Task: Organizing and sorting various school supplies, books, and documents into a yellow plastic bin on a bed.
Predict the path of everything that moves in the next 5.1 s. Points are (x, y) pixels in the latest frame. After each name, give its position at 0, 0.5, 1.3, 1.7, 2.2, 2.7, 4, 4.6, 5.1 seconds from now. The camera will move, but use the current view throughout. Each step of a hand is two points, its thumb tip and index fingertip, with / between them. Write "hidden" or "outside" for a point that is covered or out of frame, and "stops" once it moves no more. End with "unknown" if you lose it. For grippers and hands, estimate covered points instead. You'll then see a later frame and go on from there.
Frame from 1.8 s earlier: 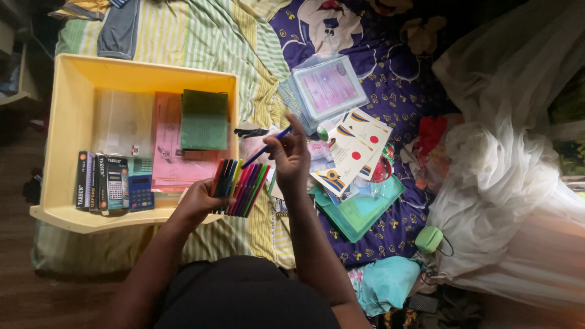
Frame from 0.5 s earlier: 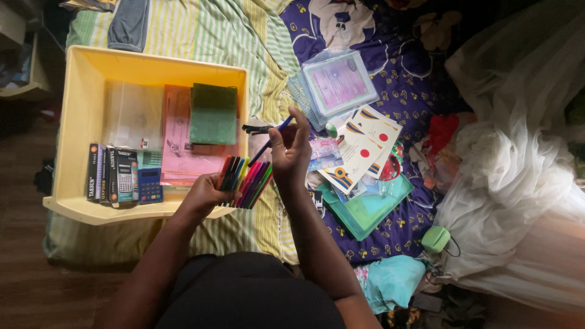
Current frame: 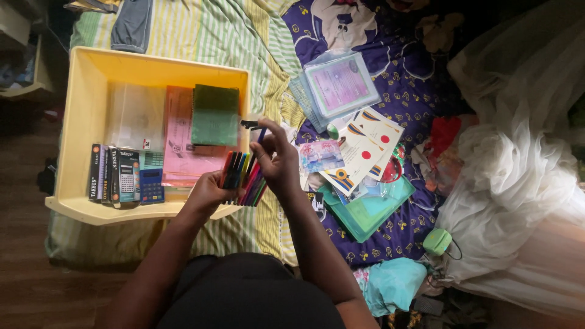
blue marker pen: (258, 146) (248, 169) hidden hidden hidden hidden hidden hidden hidden
clear pack of colored markers: (243, 178) (241, 178) (238, 182) (238, 191) (244, 180) (254, 180) (264, 173) stops
left hand: (242, 194)/(243, 182) (241, 192)/(240, 180) (234, 184)/(237, 177) (235, 186)/(238, 179) (229, 161)/(239, 161) (242, 166)/(247, 166) (251, 166)/(257, 166) (259, 178)/(258, 167) (259, 179)/(259, 172)
right hand: (252, 146)/(261, 122) (251, 159)/(246, 148) (266, 152)/(265, 139) (262, 150)/(266, 136) (260, 178)/(256, 171) (271, 182)/(269, 172) (269, 170)/(271, 167) stops

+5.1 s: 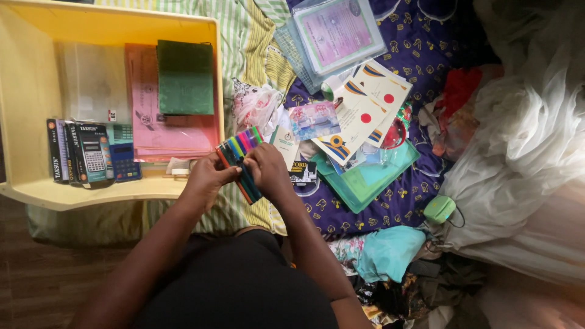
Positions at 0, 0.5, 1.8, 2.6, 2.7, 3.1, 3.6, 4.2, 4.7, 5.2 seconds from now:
clear pack of colored markers: (243, 164) (251, 170) (238, 166) (236, 168) (237, 168) (238, 164) (198, 169) (124, 115) (89, 85) hidden
left hand: (238, 169)/(238, 159) (244, 172)/(245, 162) (222, 168)/(224, 157) (225, 168)/(230, 152) (225, 166)/(229, 151) (225, 166)/(229, 145) (200, 165)/(195, 157) (103, 159)/(99, 151) (132, 141)/(135, 133) (261, 162)/(267, 155)
right hand: (246, 161)/(251, 161) (264, 150)/(266, 152) (320, 135)/(317, 136) (250, 175)/(248, 164) (249, 177)/(246, 165) (238, 161)/(265, 132) (215, 161)/(213, 147) (147, 121)/(145, 107) (155, 121)/(155, 111) (308, 172)/(312, 168)

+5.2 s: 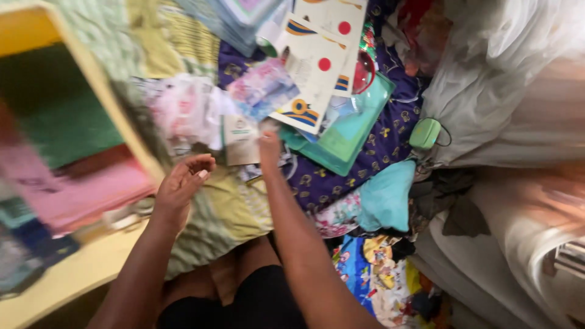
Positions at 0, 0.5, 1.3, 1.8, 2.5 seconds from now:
white booklet with green spine: (241, 139) (234, 157) (226, 152) (206, 155) (212, 153)
small black Oxford book: (253, 170) (241, 152) (221, 122) (226, 184) (234, 184)
pink and blue picture card: (263, 89) (263, 89) (263, 89) (253, 114) (218, 117)
white folded paper: (219, 114) (219, 114) (219, 114) (219, 114) (237, 115)
left hand: (200, 176)/(204, 161) (229, 157)/(222, 150) (212, 149)/(193, 136) (183, 146)/(188, 136) (199, 155)/(190, 138)
right hand: (261, 138)/(264, 132) (245, 156)/(242, 154) (262, 129)/(256, 136) (250, 125)/(251, 115) (257, 132)/(261, 136)

